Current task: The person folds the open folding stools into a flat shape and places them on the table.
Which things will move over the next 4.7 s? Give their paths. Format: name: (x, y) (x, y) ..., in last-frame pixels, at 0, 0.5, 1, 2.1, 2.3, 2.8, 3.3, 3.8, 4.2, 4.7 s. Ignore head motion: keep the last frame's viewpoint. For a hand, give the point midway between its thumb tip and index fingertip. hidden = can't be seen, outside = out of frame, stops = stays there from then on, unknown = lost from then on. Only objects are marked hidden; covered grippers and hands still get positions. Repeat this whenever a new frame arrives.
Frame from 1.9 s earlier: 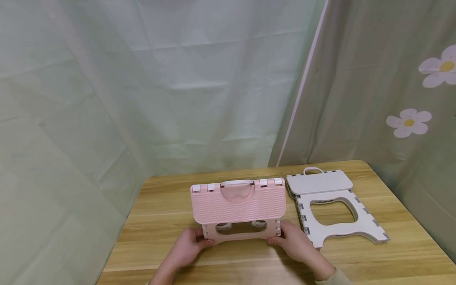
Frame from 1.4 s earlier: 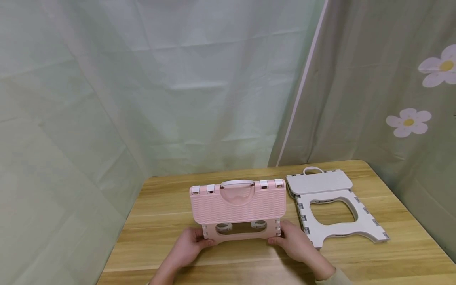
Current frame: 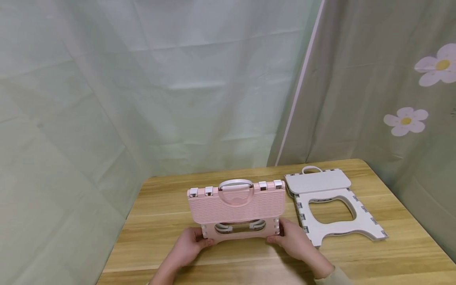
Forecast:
left hand: (208, 241) (203, 231) (205, 234) (206, 234) stops

